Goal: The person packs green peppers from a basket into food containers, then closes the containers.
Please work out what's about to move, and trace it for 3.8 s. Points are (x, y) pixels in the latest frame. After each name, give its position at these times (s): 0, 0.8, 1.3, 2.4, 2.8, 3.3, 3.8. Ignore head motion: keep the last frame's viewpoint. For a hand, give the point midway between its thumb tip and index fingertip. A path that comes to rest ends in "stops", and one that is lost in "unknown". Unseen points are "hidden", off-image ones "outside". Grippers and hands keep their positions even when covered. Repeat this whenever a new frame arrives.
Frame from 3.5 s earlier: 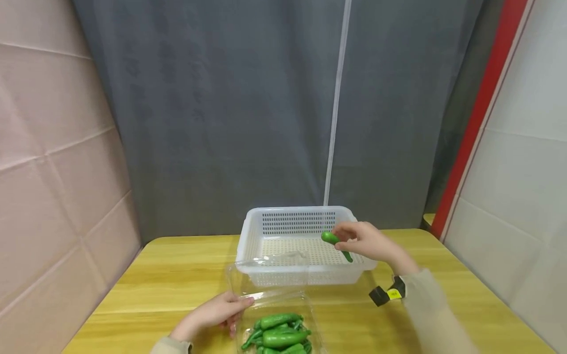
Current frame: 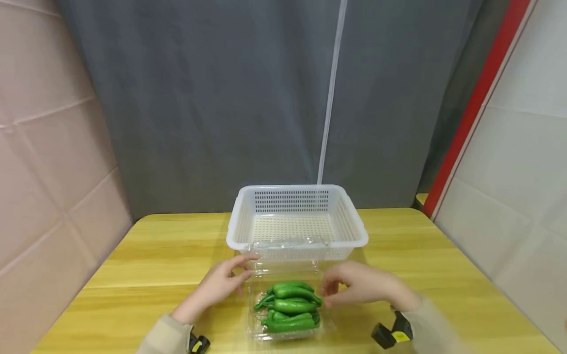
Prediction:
clear plastic clamshell container: (287, 299) (294, 295) (293, 294) (292, 288) (293, 288) (294, 287) hidden
left hand: (256, 267) (257, 267) (261, 266) (253, 285) (253, 296) (257, 314) unknown
right hand: (325, 306) (336, 305) (336, 294) (336, 315) stops

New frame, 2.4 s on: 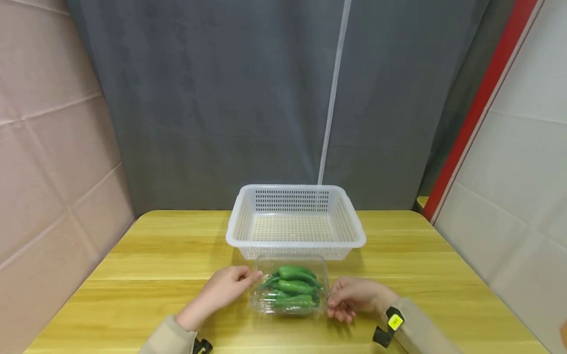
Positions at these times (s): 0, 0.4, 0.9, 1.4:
left hand: (252, 283) (251, 293) (254, 311) unknown

